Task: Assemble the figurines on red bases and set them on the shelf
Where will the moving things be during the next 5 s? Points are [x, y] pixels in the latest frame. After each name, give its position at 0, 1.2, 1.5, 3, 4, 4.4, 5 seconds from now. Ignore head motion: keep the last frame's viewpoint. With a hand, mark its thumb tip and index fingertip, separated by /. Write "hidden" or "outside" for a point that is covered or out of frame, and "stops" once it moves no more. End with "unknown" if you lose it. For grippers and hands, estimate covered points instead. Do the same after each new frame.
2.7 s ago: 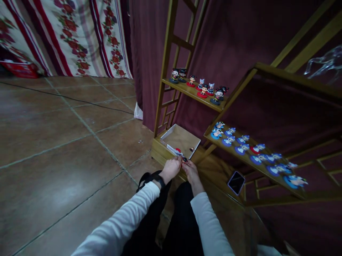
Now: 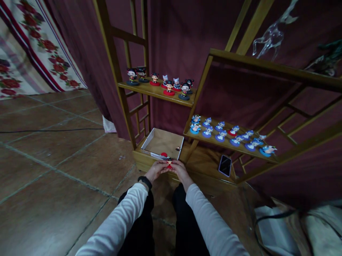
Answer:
left hand: [170, 164]/[169, 163] [169, 164]/[169, 161] [170, 163]/[170, 161] [168, 161]/[168, 156] [170, 161]/[170, 158] [172, 165]/[172, 159] [171, 166]/[173, 161]

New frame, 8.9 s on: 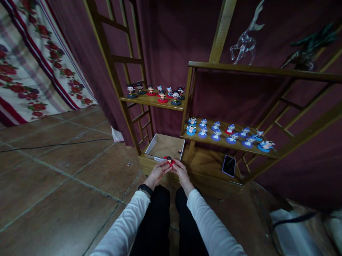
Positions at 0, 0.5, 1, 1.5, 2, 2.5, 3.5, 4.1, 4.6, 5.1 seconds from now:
black-haired figurine on red base: [170, 161] [170, 171] stops
left hand: [170, 166]/[169, 162] [173, 174]/[168, 171] [175, 176]/[169, 172] [174, 176]/[170, 170] [173, 177]/[173, 171] [171, 174]/[172, 170] stops
right hand: [173, 164]/[173, 160] [173, 172]/[172, 169] [174, 173]/[174, 169] [172, 172]/[171, 170] [172, 173]/[172, 171] [172, 173]/[173, 171] [172, 172]/[172, 171] [171, 173]/[173, 172] [172, 172]/[173, 170] [174, 171]/[174, 169]

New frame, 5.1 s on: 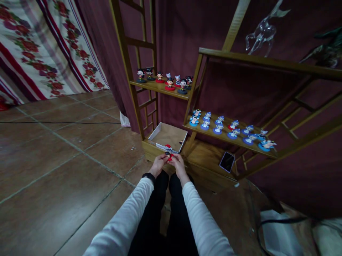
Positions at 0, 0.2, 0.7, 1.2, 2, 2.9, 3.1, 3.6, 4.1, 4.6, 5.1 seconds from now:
left hand: [171, 158]/[171, 156] [171, 158]/[170, 156] [172, 157]/[170, 156] [171, 157]/[169, 156] [166, 158]/[166, 154] [167, 158]/[167, 155] [167, 156]/[168, 153] [172, 161]/[172, 154] [172, 164]/[172, 156] [170, 165]/[171, 155] [169, 165]/[171, 155]

